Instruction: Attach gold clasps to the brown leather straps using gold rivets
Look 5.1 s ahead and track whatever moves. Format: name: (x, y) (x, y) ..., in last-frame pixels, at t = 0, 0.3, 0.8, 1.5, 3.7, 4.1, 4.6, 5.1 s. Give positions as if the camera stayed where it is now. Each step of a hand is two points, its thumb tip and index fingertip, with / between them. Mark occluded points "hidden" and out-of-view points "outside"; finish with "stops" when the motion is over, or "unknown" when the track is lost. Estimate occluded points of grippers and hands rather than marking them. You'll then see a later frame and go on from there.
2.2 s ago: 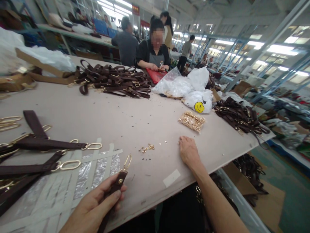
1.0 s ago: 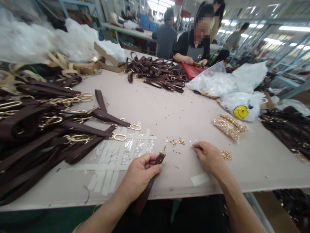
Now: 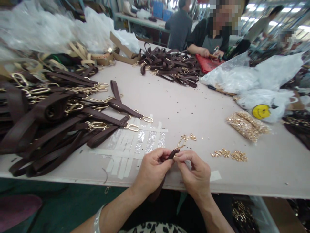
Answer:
brown leather strap with gold clasp: (110, 120) (110, 120) (110, 120) (110, 120) (34, 30) (91, 70) (161, 168) (165, 167)
small gold rivet: hidden hidden hidden hidden hidden hidden (182, 156) (176, 159)
left hand: (173, 161)/(176, 158) (172, 162)/(175, 158) (173, 162)/(176, 160) (172, 162)/(177, 161) outside (57, 21)/(67, 20) (174, 158)/(178, 153) (175, 162)/(183, 153)
right hand: (179, 160)/(178, 162) (178, 159)/(180, 162) (179, 162)/(179, 165) (178, 161)/(182, 164) (187, 142)/(182, 140) (187, 153)/(187, 151) (182, 160)/(185, 159) (179, 161)/(179, 161)

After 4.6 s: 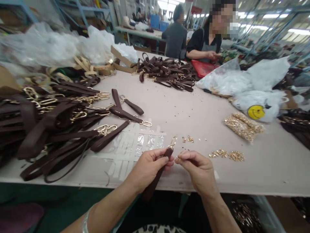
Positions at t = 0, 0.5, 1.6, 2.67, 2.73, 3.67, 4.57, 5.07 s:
brown leather strap with gold clasp: (160, 170) (165, 168) (170, 167) (169, 163) (170, 164) hidden hidden hidden
brown leather strap with gold clasp: (109, 137) (109, 137) (109, 137) (109, 137) (109, 137) (126, 127) (132, 145) (133, 159)
small gold rivet: (179, 157) (173, 160) hidden hidden hidden hidden hidden hidden
left hand: (171, 159)/(175, 154) (172, 163)/(180, 154) (177, 161)/(178, 157) (175, 163)/(179, 163) (174, 165)/(179, 164) (131, 129)/(133, 123) (141, 146)/(144, 136) (142, 143)/(147, 140)
right hand: (179, 161)/(182, 160) (176, 162)/(176, 162) (214, 156)/(210, 154) (181, 161)/(183, 160) (180, 160)/(185, 158) unknown

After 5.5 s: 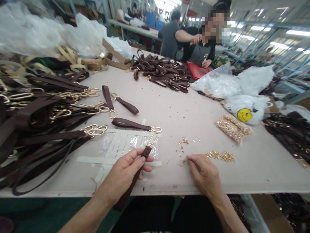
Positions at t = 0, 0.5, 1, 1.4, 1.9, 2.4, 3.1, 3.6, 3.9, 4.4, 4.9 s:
brown leather strap with gold clasp: (136, 173) (139, 174) (152, 167) (161, 174) (164, 173) (167, 171) (168, 172) (162, 173) (164, 174) (166, 169) (166, 170)
left hand: (147, 155)/(149, 154) (150, 157)/(151, 156) (160, 161)/(160, 157) (170, 170)/(176, 163) (170, 173)/(178, 164) (171, 173)/(174, 162) (172, 175)/(175, 165) (168, 165)/(168, 161) (174, 171)/(172, 164) (175, 169)/(172, 166) (170, 171)/(174, 170)
right hand: (191, 161)/(187, 158) (192, 170)/(185, 163) (186, 160)/(182, 157) (173, 167)/(172, 166) (172, 169)/(171, 169) (173, 171)/(173, 170) (174, 169)/(179, 168) (211, 160)/(206, 158) (209, 156)/(204, 154) (176, 168)/(175, 168) (177, 168)/(179, 169)

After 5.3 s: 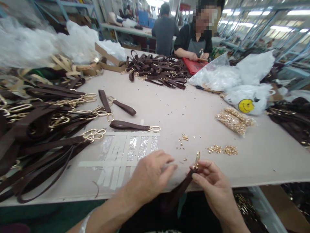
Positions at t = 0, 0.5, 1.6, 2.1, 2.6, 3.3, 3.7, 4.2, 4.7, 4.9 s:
brown leather strap with gold clasp: (132, 127) (132, 127) (150, 172) (149, 171) (151, 173) (159, 169) (161, 166) (165, 161) (163, 172) (165, 173)
left hand: (174, 164)/(175, 163) (141, 129)/(144, 128) (161, 159)/(165, 151) (160, 160)/(164, 152) (164, 164)/(168, 153) (166, 168)/(173, 156) (167, 168)/(173, 156) (168, 162)/(171, 153) (170, 159)/(171, 152) (171, 161)/(172, 154)
right hand: (197, 175)/(200, 166) (265, 194)/(265, 189) (184, 147)/(182, 149) (186, 152)/(181, 149) (176, 158)/(173, 157) (167, 163)/(168, 164) (168, 164)/(171, 165) (192, 155)/(194, 152) (210, 148)/(206, 145) (211, 147)/(207, 144)

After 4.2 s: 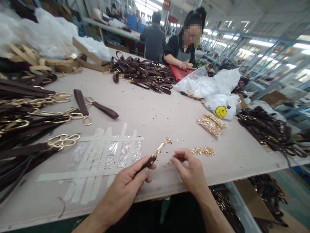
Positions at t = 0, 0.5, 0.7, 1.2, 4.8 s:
brown leather strap with gold clasp: (145, 167) (143, 179) (145, 180) (146, 184) hidden
brown leather strap with gold clasp: (104, 109) (104, 109) (104, 109) (104, 109) (140, 155)
left hand: (149, 168)/(153, 158) (151, 164)/(154, 156) (152, 166)/(154, 158) (153, 168)/(156, 164) (155, 145)/(153, 142)
right hand: (174, 159)/(176, 156) (191, 151)/(188, 148) (192, 150)/(189, 147) (160, 165)/(159, 163) unknown

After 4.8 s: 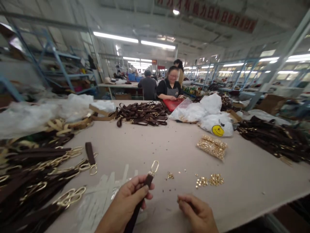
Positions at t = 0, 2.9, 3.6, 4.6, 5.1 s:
brown leather strap with gold clasp: (139, 202) (151, 192) (148, 201) (155, 218) hidden
left hand: (150, 187)/(150, 183) (161, 196)/(162, 194) (160, 206)/(166, 199) (166, 219)/(173, 212) (93, 167)/(103, 162)

